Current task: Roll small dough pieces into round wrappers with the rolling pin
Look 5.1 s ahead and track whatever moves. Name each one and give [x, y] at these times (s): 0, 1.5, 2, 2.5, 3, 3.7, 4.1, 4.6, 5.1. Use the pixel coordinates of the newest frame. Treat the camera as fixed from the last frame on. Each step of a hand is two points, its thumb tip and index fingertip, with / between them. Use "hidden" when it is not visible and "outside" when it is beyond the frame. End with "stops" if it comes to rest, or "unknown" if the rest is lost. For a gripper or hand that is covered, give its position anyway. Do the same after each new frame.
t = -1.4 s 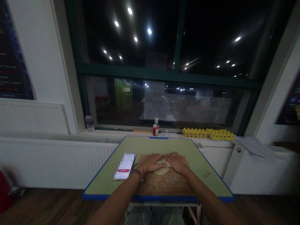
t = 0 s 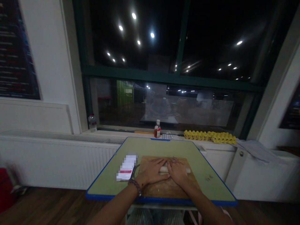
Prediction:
wooden rolling pin: [166, 169] [165, 164] [166, 163] [165, 165] [166, 169] [167, 174] [167, 175] [168, 174] [167, 169]
left hand: [169, 177]/[168, 161] [164, 156]/[162, 152] [167, 156]/[162, 158] [170, 164]/[164, 162] [174, 181]/[165, 167] [172, 202]/[163, 171] [171, 204]/[163, 172] [169, 189]/[163, 167] [167, 175]/[162, 161]
right hand: [169, 164]/[168, 162] [161, 159]/[162, 156] [160, 159]/[162, 154] [162, 156]/[160, 156] [164, 165]/[161, 163] [165, 185]/[164, 169] [169, 188]/[167, 170] [173, 183]/[172, 168] [173, 172]/[172, 161]

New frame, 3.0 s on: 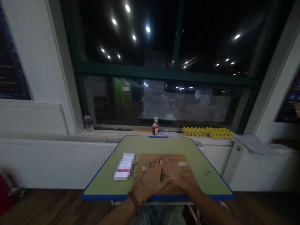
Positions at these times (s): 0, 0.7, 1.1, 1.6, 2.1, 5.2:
wooden rolling pin: [164, 166] [165, 171] [165, 172] [166, 171] [165, 167] [163, 158]
left hand: [171, 178]/[163, 164] [170, 198]/[161, 169] [169, 200]/[161, 169] [167, 186]/[161, 165] [164, 172]/[159, 158] [157, 156]/[157, 155]
right hand: [161, 163]/[159, 161] [163, 182]/[162, 166] [167, 184]/[164, 167] [171, 180]/[170, 165] [171, 169]/[170, 158] [170, 158]/[169, 156]

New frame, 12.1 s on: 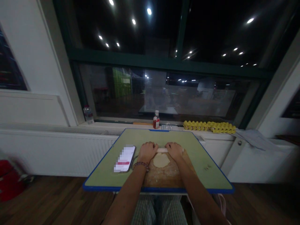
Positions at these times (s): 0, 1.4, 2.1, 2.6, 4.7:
wooden rolling pin: [163, 150] [163, 150] [162, 150] [162, 151] [164, 160]
left hand: [156, 144]/[153, 148] [155, 145]/[154, 148] [156, 144]/[154, 148] [156, 146]/[154, 149] [161, 153]/[158, 149]

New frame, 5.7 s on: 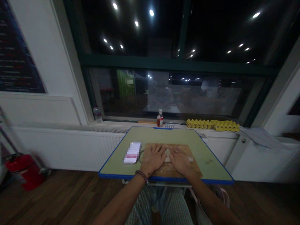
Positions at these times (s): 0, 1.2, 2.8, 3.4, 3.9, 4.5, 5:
wooden rolling pin: [168, 159] [166, 150] stops
left hand: [164, 154]/[166, 148] [162, 141]/[159, 143] [161, 139]/[157, 143] [161, 138]/[159, 142] stops
right hand: [171, 155]/[169, 149] [166, 144]/[168, 142] [169, 142]/[172, 140] stops

